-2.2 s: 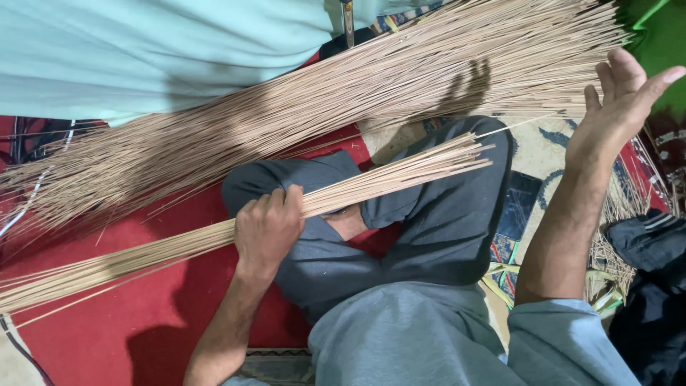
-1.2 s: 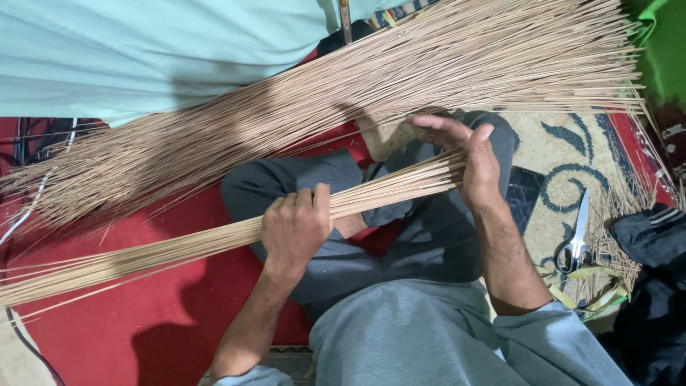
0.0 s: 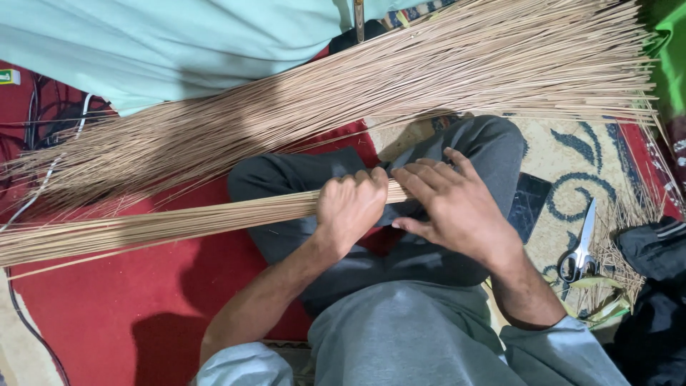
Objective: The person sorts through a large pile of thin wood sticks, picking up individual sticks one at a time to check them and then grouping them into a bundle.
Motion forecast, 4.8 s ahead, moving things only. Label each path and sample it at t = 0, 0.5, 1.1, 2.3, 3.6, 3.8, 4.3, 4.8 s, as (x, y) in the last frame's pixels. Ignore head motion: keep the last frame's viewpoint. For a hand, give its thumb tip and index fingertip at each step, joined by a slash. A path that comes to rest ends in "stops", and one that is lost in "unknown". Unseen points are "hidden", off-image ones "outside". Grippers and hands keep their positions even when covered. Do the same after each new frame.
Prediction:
small bundle of thin wood sticks: (155, 226) (168, 243) (262, 217) (380, 194) (377, 200) (375, 203) (373, 206) (372, 208)
left hand: (370, 180)/(371, 189) (381, 183)/(383, 186) (328, 183)/(316, 195) (358, 189)/(350, 194) (313, 219)/(308, 206) (319, 221)/(315, 203) (333, 225)/(333, 197) (348, 232)/(343, 195)
right hand: (394, 223)/(398, 178) (400, 180)/(413, 187) (477, 140)/(491, 153) (410, 177)/(412, 182) (413, 198)/(410, 183) (408, 205)/(406, 185) (404, 216)/(395, 179) (394, 222)/(388, 182)

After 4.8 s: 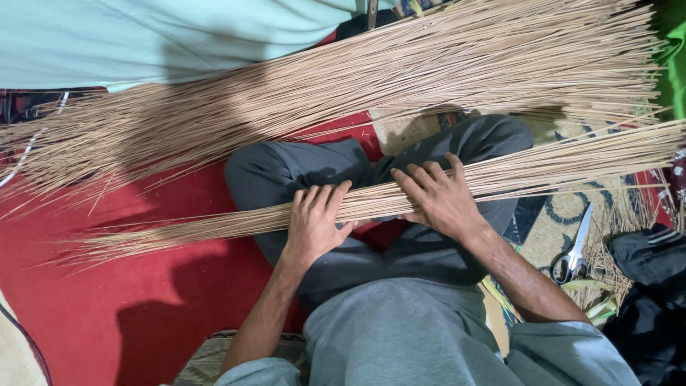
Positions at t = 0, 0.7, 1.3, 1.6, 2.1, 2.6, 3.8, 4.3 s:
single thin wood stick: hidden hidden hidden (372, 77) (362, 62) (358, 167) (379, 202) (380, 195)
left hand: (351, 223)/(349, 184) (316, 110)/(313, 104) (302, 115)/(299, 105) (311, 111)/(306, 107) (265, 103)/(274, 84) (276, 177)/(291, 171) (368, 205)/(370, 201) (364, 205)/(365, 188)
right hand: (398, 215)/(396, 173) (404, 84)/(403, 72) (384, 91)/(386, 93) (399, 79)/(399, 82) (399, 55)/(394, 54) (399, 167)/(387, 160) (394, 212)/(386, 198) (418, 192)/(415, 191)

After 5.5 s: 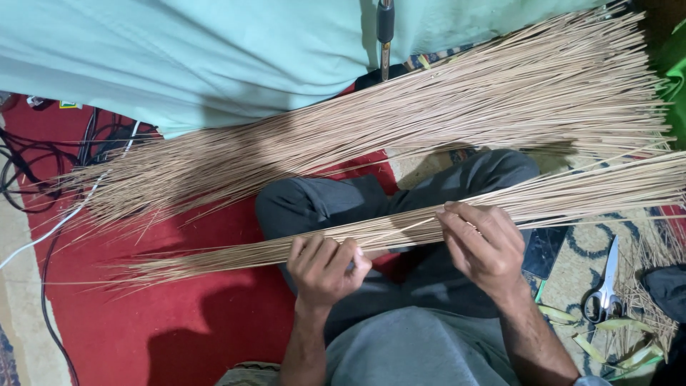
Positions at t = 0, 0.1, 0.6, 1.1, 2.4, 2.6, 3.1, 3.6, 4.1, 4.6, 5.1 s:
left hand: (351, 247)/(353, 247) (350, 248)/(351, 248) (382, 246)/(384, 243) (392, 243)/(389, 227) (383, 249)/(382, 241) (360, 244)/(361, 241) (367, 245)/(371, 238) (378, 248)/(384, 246) (345, 241)/(350, 239) (356, 242)/(362, 236) (379, 243)/(384, 239)
right hand: (446, 220)/(440, 217) (442, 222)/(438, 221) (410, 243)/(404, 241) (423, 240)/(415, 238) (425, 240)/(417, 239) (444, 225)/(436, 227) (431, 233)/(425, 232) (404, 246)/(395, 247) (425, 229)/(420, 228) (427, 231)/(422, 230) (404, 242)/(396, 240)

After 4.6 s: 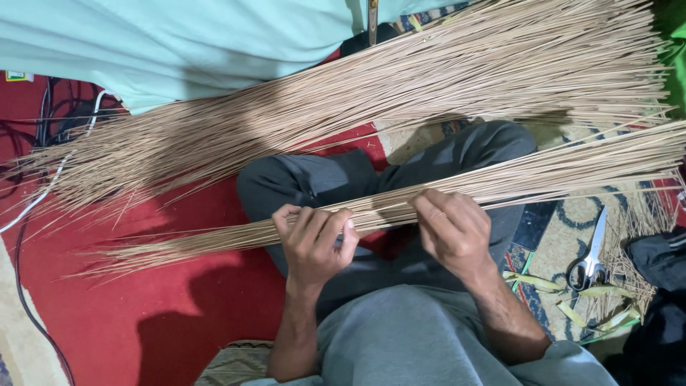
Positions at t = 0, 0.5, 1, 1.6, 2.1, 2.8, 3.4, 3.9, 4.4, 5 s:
single thin wood stick: (388, 209) (385, 214) (397, 198) (400, 199) (416, 200) (430, 198) (434, 190) (432, 192) (429, 185) (394, 190)
left hand: (346, 220)/(351, 214) (370, 220)/(375, 216) (337, 217)/(346, 216) (318, 215)/(324, 214) (334, 218)/(344, 217) (283, 222)/(290, 213) (167, 231)/(182, 225) (239, 217)/(250, 213) (224, 226)/(229, 216) (247, 219)/(256, 215)
right hand: (420, 206)/(416, 205) (397, 219)/(388, 217) (422, 201)/(417, 200) (429, 198)/(422, 200) (393, 211)/(390, 213) (364, 219)/(360, 219) (378, 209)/(373, 208) (382, 210)/(375, 211) (426, 195)/(420, 194) (459, 179)/(451, 179)

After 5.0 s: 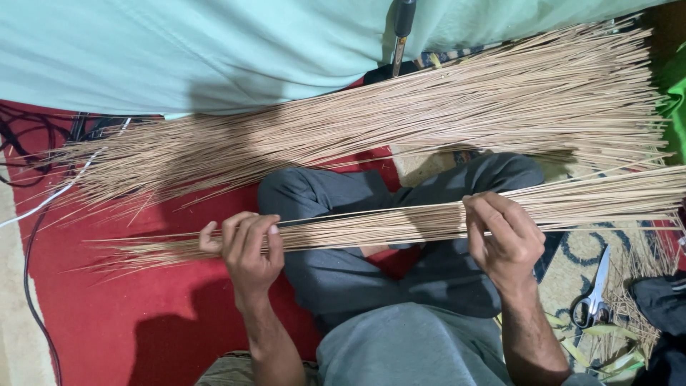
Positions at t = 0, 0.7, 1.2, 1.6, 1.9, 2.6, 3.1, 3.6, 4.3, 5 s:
single thin wood stick: (413, 207) (400, 209) (398, 213) (390, 219) (391, 219) (385, 219) (384, 216) (398, 217) hidden hidden
left hand: (274, 222)/(282, 219) (311, 222)/(316, 219) (346, 223)/(352, 223) (362, 229)/(369, 228) (363, 231)/(373, 227) (395, 229)/(404, 222) (362, 223)/(368, 213) (375, 228)/(381, 217) (362, 234)/(371, 223) (300, 239)/(307, 235)
right hand: (472, 203)/(466, 202) (487, 204)/(481, 204) (467, 211)/(465, 208) (450, 220)/(443, 216) (454, 216)/(450, 212) (443, 223)/(438, 220) (470, 211)/(460, 214) (444, 225)/(433, 223) (433, 229)/(418, 228) (446, 223)/(435, 222)

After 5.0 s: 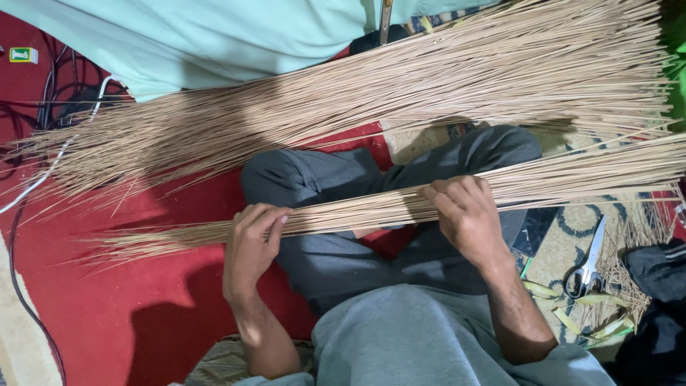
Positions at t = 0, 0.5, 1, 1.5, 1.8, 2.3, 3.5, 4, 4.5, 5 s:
left hand: (285, 219)/(291, 215) (245, 222)/(254, 218) (240, 224)/(254, 218) (242, 224)/(257, 216) (243, 223)/(259, 215) (288, 187)/(297, 184) (295, 105)/(292, 98) (304, 109)/(307, 108) (330, 149)/(326, 133) (325, 138)/(325, 137)
right hand: (437, 196)/(425, 196) (459, 186)/(447, 187) (460, 188)/(448, 188) (455, 188)/(446, 186) (454, 189)/(447, 188) (444, 160)/(437, 158) (435, 71)/(429, 68) (403, 102)/(397, 91) (431, 85)/(428, 87) (406, 121)/(410, 128)

